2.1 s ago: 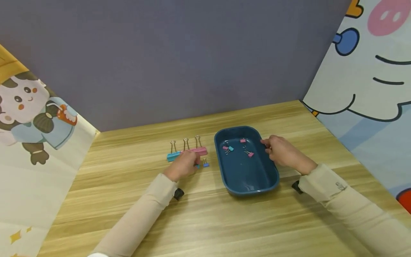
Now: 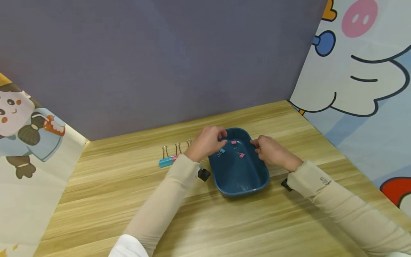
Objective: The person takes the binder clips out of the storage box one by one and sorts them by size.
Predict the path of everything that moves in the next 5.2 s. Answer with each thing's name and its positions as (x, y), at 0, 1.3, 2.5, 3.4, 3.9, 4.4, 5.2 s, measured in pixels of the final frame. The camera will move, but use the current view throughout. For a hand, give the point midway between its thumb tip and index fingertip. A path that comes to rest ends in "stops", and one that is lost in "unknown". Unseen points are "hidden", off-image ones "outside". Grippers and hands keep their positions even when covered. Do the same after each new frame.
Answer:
small pink binder clip: (241, 155) hidden hidden (221, 144) (197, 160) (186, 168) (189, 170)
left hand: (229, 139) (246, 155) (244, 149) (223, 148) (200, 161) (186, 172) (190, 174)

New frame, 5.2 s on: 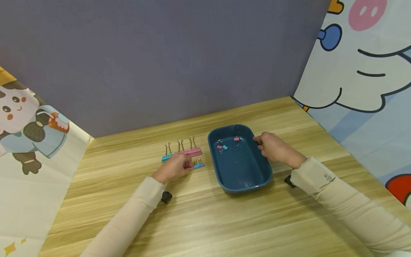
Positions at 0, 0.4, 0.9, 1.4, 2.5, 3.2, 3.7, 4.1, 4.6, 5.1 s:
left hand: (193, 171) (195, 162) (207, 151) (219, 143) (232, 142) (231, 142) (230, 144) (234, 147) stops

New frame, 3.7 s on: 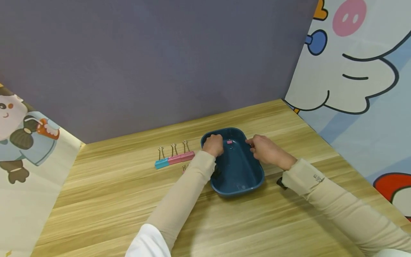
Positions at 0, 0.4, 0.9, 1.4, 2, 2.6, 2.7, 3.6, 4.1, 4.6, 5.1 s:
small teal binder clip: hidden hidden hidden hidden hidden (227, 144) (225, 144) (190, 157) (177, 170) stops
left hand: (223, 147) (227, 150) (228, 149) (228, 149) (229, 149) (233, 146) (231, 146) (194, 159) (179, 172) (180, 174) (180, 169)

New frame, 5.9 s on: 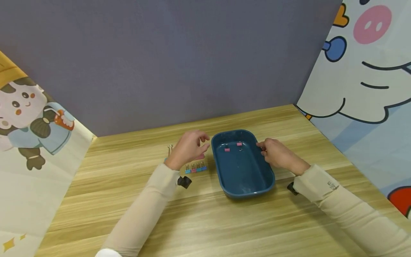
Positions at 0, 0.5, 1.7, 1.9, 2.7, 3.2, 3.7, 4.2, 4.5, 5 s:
small pink binder clip: (227, 150) (227, 150) hidden hidden hidden (242, 140) (219, 140) (190, 156) (180, 163) (182, 171)
left hand: (211, 144) (229, 134) (232, 147) (231, 148) (240, 147) (243, 140) (221, 143) (195, 157) (182, 168) (179, 173)

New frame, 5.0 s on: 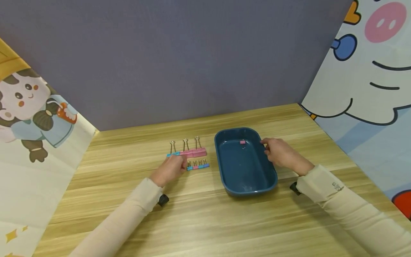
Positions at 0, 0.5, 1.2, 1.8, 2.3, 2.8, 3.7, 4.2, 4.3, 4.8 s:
left hand: (181, 170) (186, 165) (215, 147) (234, 137) (244, 136) (248, 139) (248, 145) (247, 146) (247, 145) (244, 143)

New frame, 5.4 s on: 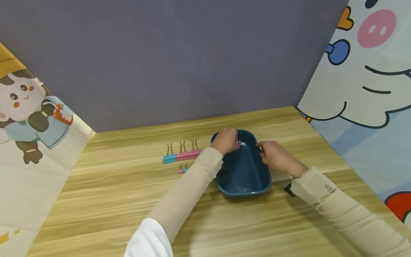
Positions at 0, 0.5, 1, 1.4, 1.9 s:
small pink binder clip: (238, 142) (241, 139) (232, 140) (207, 147) (180, 161)
left hand: (239, 145) (244, 140) (234, 141) (209, 149) (182, 164)

